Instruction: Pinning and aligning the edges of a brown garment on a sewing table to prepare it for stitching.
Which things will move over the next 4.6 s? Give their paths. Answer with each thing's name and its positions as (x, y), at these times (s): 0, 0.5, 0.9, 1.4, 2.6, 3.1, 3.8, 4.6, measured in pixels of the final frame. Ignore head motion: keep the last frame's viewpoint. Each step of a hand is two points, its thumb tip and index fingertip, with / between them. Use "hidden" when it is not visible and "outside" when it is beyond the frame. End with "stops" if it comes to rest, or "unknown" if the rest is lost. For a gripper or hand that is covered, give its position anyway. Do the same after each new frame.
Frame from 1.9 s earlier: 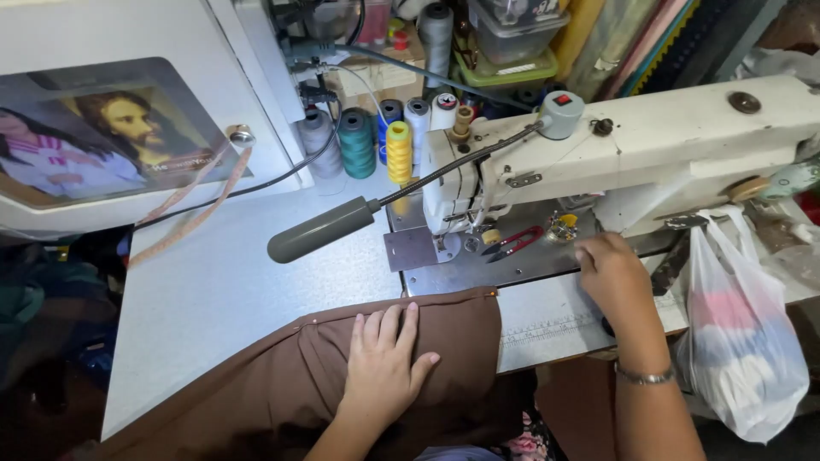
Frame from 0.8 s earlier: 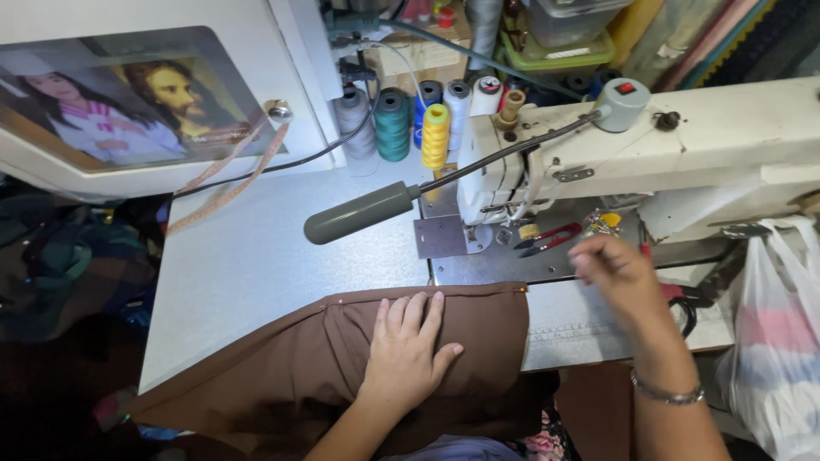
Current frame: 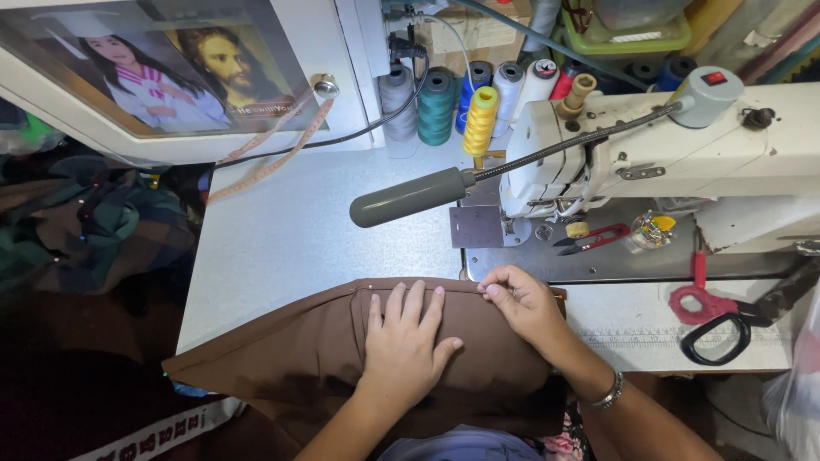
blue-headed pin: (482, 288) (478, 298) (476, 297) (475, 293) (481, 296) (471, 296) (463, 296) (451, 291)
right hand: (490, 286)/(483, 288) (489, 299)/(478, 297) (485, 298)/(475, 296) (482, 292)/(476, 298) (487, 298)/(490, 303) (478, 297)/(479, 302) (473, 297)/(469, 300) (460, 291)/(460, 294)

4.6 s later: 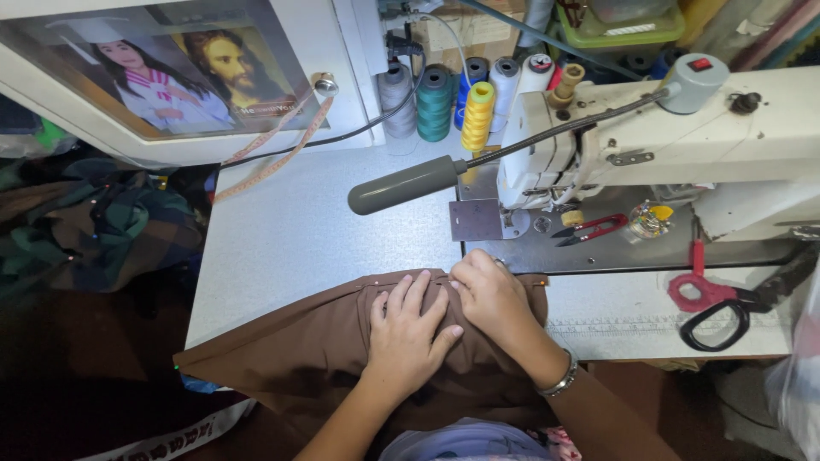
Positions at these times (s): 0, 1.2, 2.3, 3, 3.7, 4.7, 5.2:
brown garment: (365, 351) (369, 351) (380, 349) (390, 343) (377, 358) (379, 356) (383, 351)
orange-headed pin: (539, 283) (539, 283) (539, 283) (539, 283) hidden (571, 308) (581, 303)
left hand: (459, 329)/(445, 293) (460, 327)/(446, 286) (550, 296)/(547, 286) (555, 297)/(568, 278) (530, 297)/(540, 288) (559, 303)/(567, 298) (560, 303)/(572, 286)
right hand: (459, 282)/(460, 285) (562, 335)/(563, 331) (587, 301)/(573, 276) (563, 306)/(572, 282) (573, 306)/(576, 295) (572, 313)/(576, 303) (586, 304)/(585, 302)

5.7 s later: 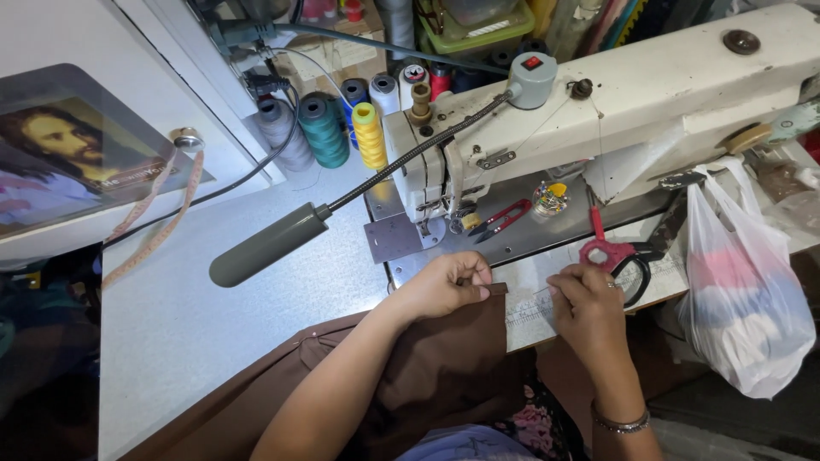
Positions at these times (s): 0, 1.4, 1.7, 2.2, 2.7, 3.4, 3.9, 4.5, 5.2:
left hand: (486, 294)/(491, 282) (494, 292)/(494, 278) (484, 271)/(489, 273) (478, 256)/(488, 270) (487, 283)/(488, 267) (492, 289)/(494, 276) (490, 292)/(490, 279) (489, 294)/(492, 280) (496, 295)/(495, 280)
right hand: (557, 287)/(549, 283) (501, 289)/(499, 273) (503, 292)/(500, 273) (502, 285)/(499, 275) (506, 280)/(495, 274) (503, 282)/(499, 283) (503, 286)/(498, 279) (500, 289)/(500, 280) (514, 289)/(507, 281)

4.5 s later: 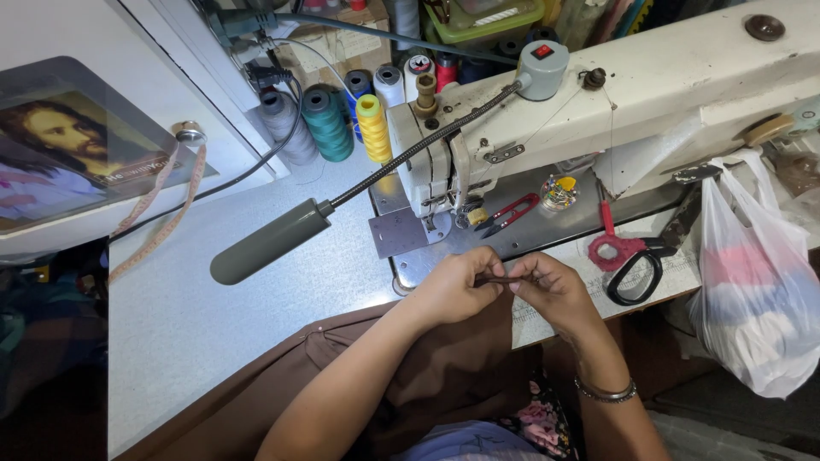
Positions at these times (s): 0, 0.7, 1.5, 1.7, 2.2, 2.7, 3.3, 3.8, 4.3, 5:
orange-headed pin: hidden hidden hidden hidden hidden hidden (556, 286) (515, 301) (514, 296) (502, 296)
right hand: (508, 284)/(508, 276) (522, 285)/(515, 276) (515, 284)/(518, 269) (515, 284)/(521, 270) (523, 282)/(519, 276) (520, 284)/(515, 283) (563, 285)/(558, 282) (519, 297)/(530, 305) (522, 294)/(533, 307) (506, 295)/(511, 302)

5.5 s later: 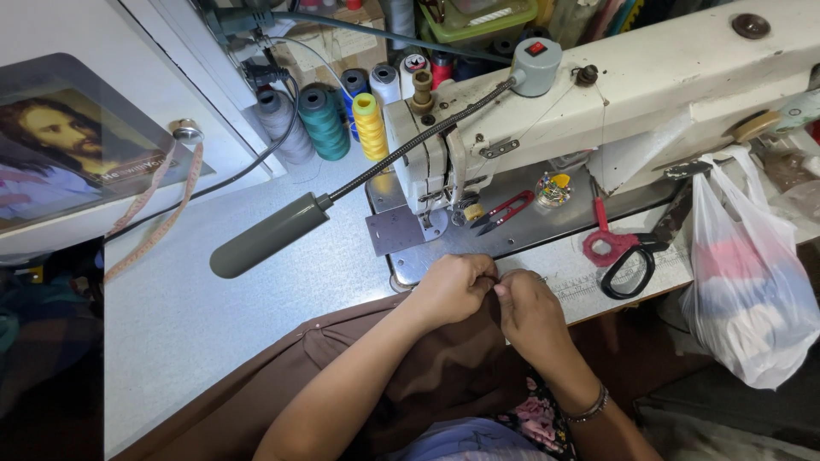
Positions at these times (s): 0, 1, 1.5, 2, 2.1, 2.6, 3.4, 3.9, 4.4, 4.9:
left hand: (488, 281)/(491, 279) (489, 287)/(493, 282) (485, 287)/(496, 286) (487, 291)/(500, 285) (485, 290)/(500, 284) (483, 291)/(496, 287) (479, 292)/(495, 289) (482, 284)/(499, 277) (474, 295)/(484, 282) (487, 300)/(498, 289)
right hand: (497, 285)/(504, 291) (505, 280)/(507, 281) (515, 284)/(514, 287) (507, 288)/(508, 291) (505, 288)/(506, 291) (491, 290)/(497, 292) (487, 293)/(498, 306) (487, 289)/(499, 302) (496, 286)/(503, 296) (499, 288)/(505, 295)

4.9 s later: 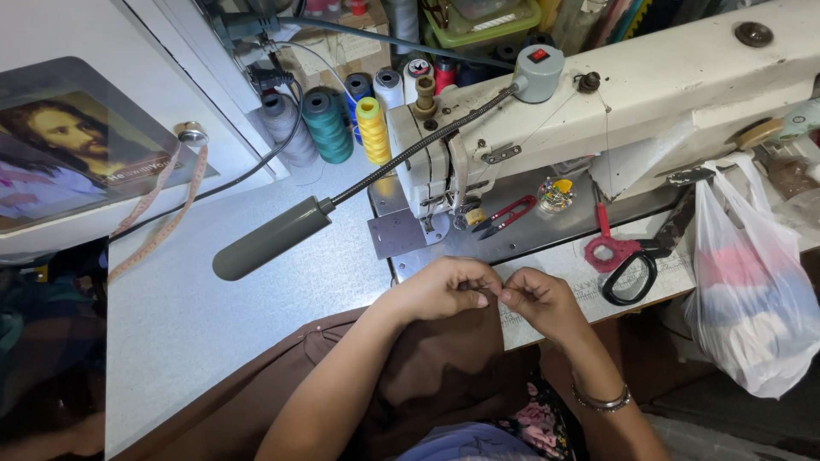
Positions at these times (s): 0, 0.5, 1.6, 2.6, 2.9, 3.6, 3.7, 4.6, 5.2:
brown garment: (340, 387) (339, 386) (338, 385) (340, 385) (342, 386) (341, 385) (341, 385) (340, 383) (408, 389)
left hand: (490, 305)/(502, 294) (488, 297)/(496, 291) (487, 301)/(496, 296) (476, 275)/(500, 273) (462, 322)/(473, 291) (460, 290)/(482, 272) (471, 288)/(486, 271) (491, 295)/(499, 267) (261, 363)/(252, 328)
right hand: (502, 293)/(509, 300) (507, 289)/(501, 296) (505, 304)/(505, 297) (506, 295)/(502, 271) (508, 299)/(501, 293) (514, 290)/(509, 287) (515, 291)/(511, 287) (508, 290)/(498, 278) (565, 260)/(577, 254)

